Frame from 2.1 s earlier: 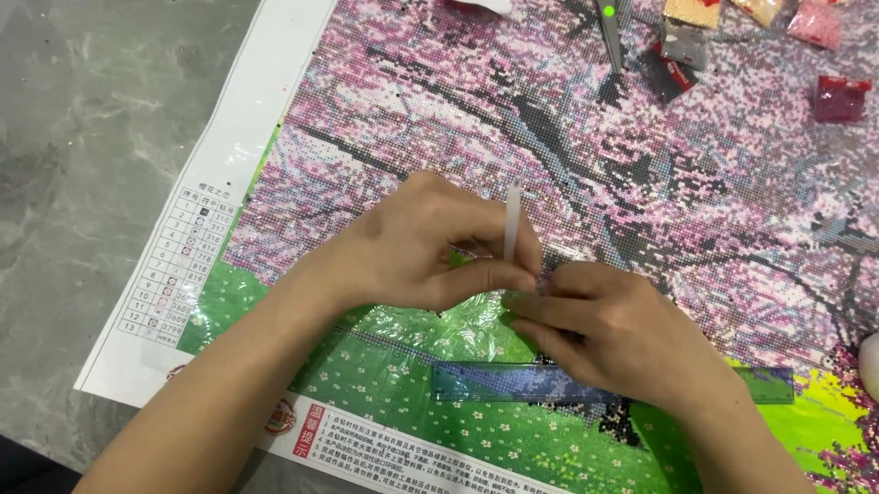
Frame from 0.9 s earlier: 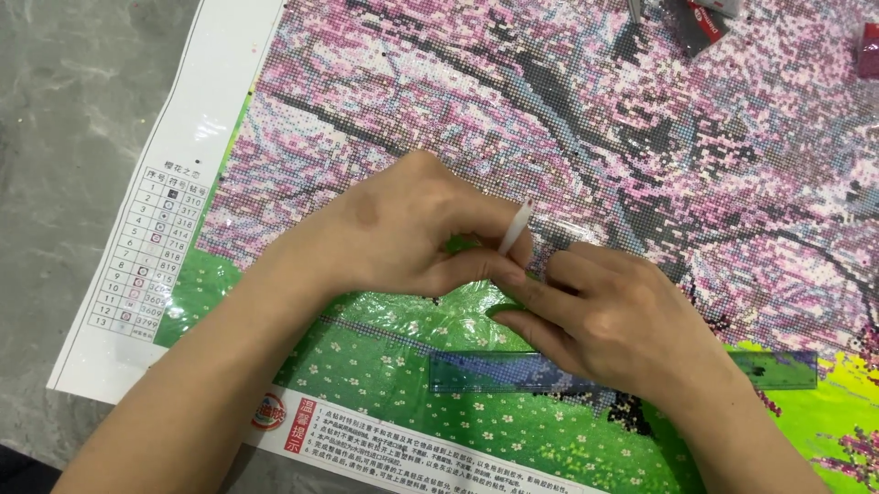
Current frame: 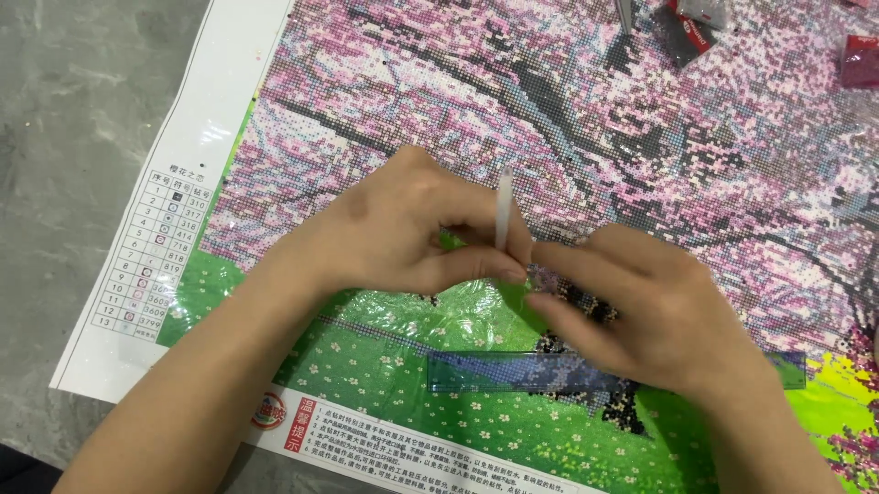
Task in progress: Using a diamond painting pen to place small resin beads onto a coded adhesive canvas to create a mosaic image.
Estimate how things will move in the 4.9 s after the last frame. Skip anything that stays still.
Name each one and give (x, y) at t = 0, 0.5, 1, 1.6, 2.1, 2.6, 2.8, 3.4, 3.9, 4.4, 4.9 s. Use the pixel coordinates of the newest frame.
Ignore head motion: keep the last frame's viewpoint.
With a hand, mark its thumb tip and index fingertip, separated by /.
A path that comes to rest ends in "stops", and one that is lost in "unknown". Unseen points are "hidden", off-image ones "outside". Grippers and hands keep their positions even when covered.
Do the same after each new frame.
translucent white diamond painting pen: (503, 228) (506, 215) (628, 269) (754, 293) (694, 276) (691, 296) (689, 295) (689, 296) (679, 280) (683, 280) (680, 287)
left hand: (524, 274)/(516, 271) (555, 306)/(566, 280) (690, 351)/(681, 329) (814, 363)/(788, 348) (740, 321)/(738, 306) (723, 328)/(727, 309) (722, 330)/(727, 310) (719, 328)/(723, 310) (715, 319)/(707, 303) stops
right hand: (534, 302)/(531, 253) (710, 296)/(663, 266) (777, 395)/(737, 397) (782, 387)/(792, 368) (792, 368)/(786, 350) (774, 376)/(750, 347) (767, 370)/(737, 343) (765, 366)/(732, 343) (755, 359)/(731, 339) (742, 356)/(725, 339) (746, 349)/(724, 334)

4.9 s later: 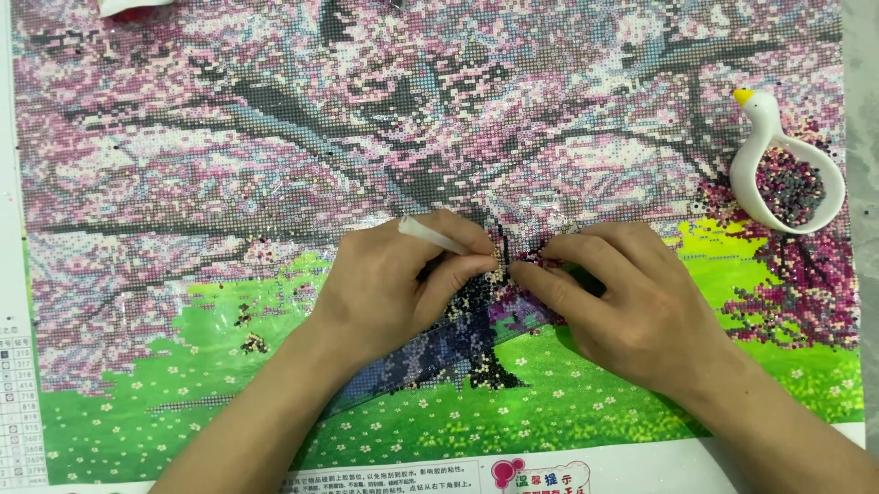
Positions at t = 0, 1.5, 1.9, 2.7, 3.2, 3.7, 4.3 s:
translucent white diamond painting pen: (446, 243) (340, 294) (92, 340) (160, 316) (146, 316) (3, 402) hidden
left hand: (489, 265)/(487, 248) (417, 363)/(406, 335) (186, 313)/(192, 303) (200, 325)/(202, 327) (200, 331)/(198, 325) (107, 434)/(118, 411) unknown
right hand: (549, 271)/(519, 266) (596, 288)/(622, 257) (585, 284)/(593, 267) (583, 265)/(587, 246) (570, 263)/(573, 250) (543, 270)/(548, 268) (467, 324)/(449, 284)

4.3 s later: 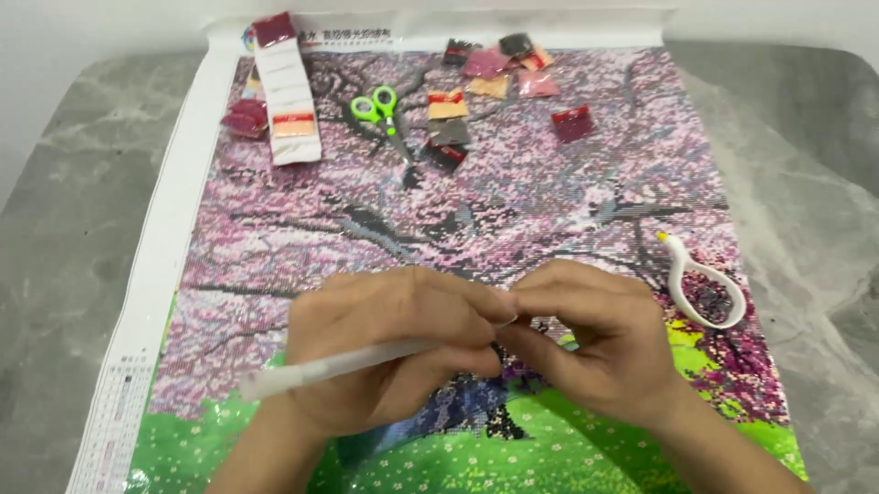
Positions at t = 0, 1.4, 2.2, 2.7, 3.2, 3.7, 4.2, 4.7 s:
translucent white diamond painting pen: (378, 355) (418, 357) (414, 312) (425, 321) (432, 316) (442, 321) (461, 318) (489, 323)
left hand: (500, 355)/(486, 345) (522, 353)/(508, 341) (508, 340)/(489, 321) (517, 348)/(494, 327) (502, 357)/(499, 326) (504, 358)/(499, 334) (513, 348)/(522, 331) (524, 349)/(536, 334)
right hand: (500, 329)/(493, 306) (535, 327)/(520, 313) (543, 330)/(525, 330) (558, 335)/(538, 339) (586, 364)/(566, 370) (587, 369)/(564, 374) (599, 382)/(574, 375) (598, 369)/(576, 391)

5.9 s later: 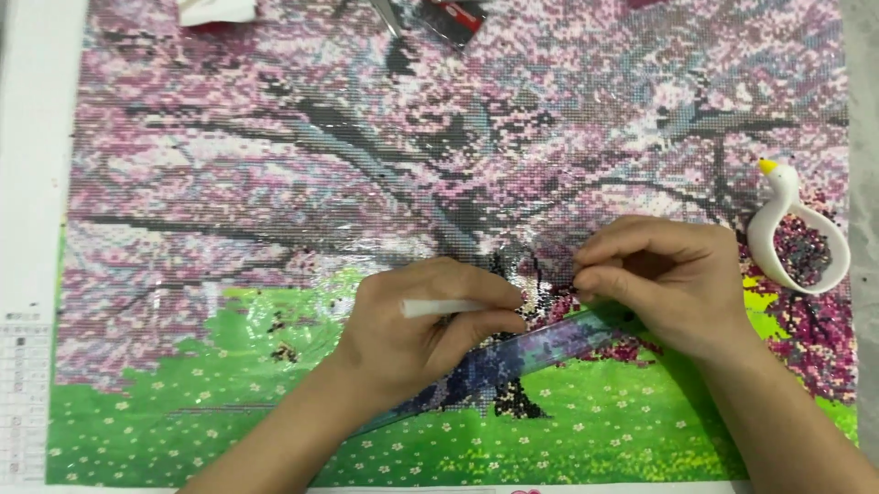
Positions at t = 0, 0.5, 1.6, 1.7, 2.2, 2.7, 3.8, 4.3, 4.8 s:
translucent white diamond painting pen: (460, 306) (482, 293) (484, 302) (463, 298) (444, 323) (456, 313) (473, 294) (474, 316) (492, 304)
left hand: (523, 320)/(514, 304) (528, 309)/(520, 287) (532, 314)/(525, 296) (526, 310)/(525, 294) (524, 340)/(532, 320) (528, 341)/(545, 329) (520, 331)/(532, 318) (532, 349)/(550, 346) (535, 337)/(548, 338)
right hand: (580, 279)/(582, 259) (577, 266)/(574, 258) (570, 268)/(568, 248) (576, 268)/(574, 251) (565, 341)/(560, 301) (567, 359)/(563, 317) (599, 386)/(588, 358) (590, 413)/(591, 374) (580, 420)/(581, 392)

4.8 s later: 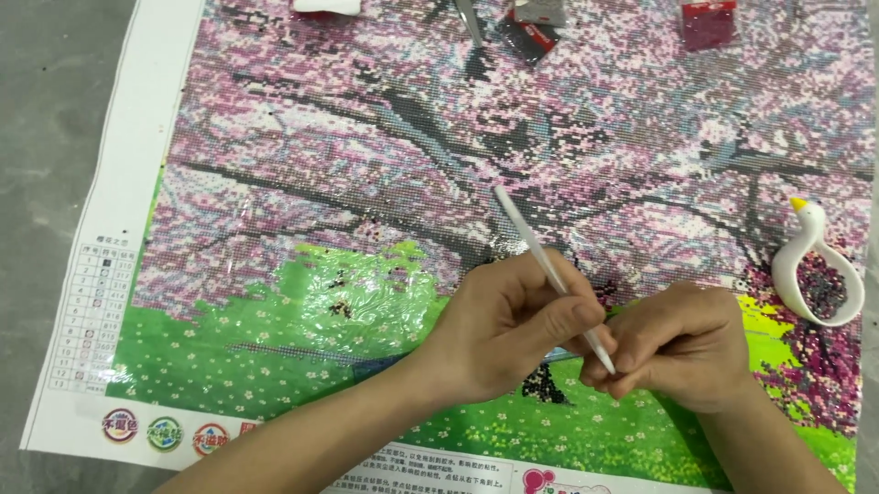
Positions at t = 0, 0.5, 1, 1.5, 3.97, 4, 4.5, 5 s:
translucent white diamond painting pen: (555, 280) (336, 213) (272, 216) (281, 220) (352, 244) (357, 251) (385, 329) (406, 346)
left hand: (594, 308)/(600, 316) (401, 243)/(409, 238) (316, 251)/(315, 238) (319, 254)/(321, 244) (431, 354)/(460, 355) (431, 358)/(461, 359) (474, 456)/(518, 416) (480, 474)/(524, 423)
right hand: (615, 394)/(617, 373) (634, 366)/(635, 336) (627, 371)/(621, 335) (622, 372)/(618, 341) (800, 89)/(773, 106) (806, 95)/(779, 111) (873, 186)/(842, 199) outside

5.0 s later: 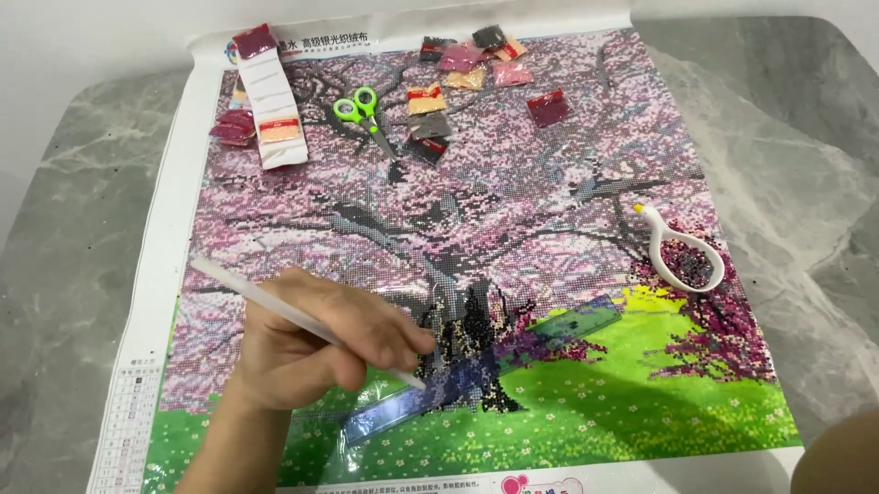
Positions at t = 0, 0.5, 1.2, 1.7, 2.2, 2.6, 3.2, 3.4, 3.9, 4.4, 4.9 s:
translucent white diamond painting pen: (309, 322) (352, 437) (474, 482) (438, 381) (444, 346) (441, 355) (460, 372) (458, 368) (388, 305) (415, 281) (359, 288)
left hand: (354, 376)/(387, 359) (468, 455)/(482, 414) (542, 488)/(539, 438) (512, 417)/(514, 383) (511, 376)/(508, 376) (511, 384)/(509, 380) (521, 389)/(509, 377) (522, 387)/(509, 375) (464, 324)/(455, 322) (462, 295)/(457, 291) (413, 298)/(410, 299)
right hand: outside/(854, 262) (531, 403)/(550, 399) (556, 409)/(529, 407) (541, 417)/(525, 422) (541, 418)/(524, 410) (541, 407)/(521, 406) (537, 400)/(514, 399) (540, 399)/(515, 399) (552, 379)/(545, 375) (561, 348)/(557, 342) (566, 337)/(562, 316)

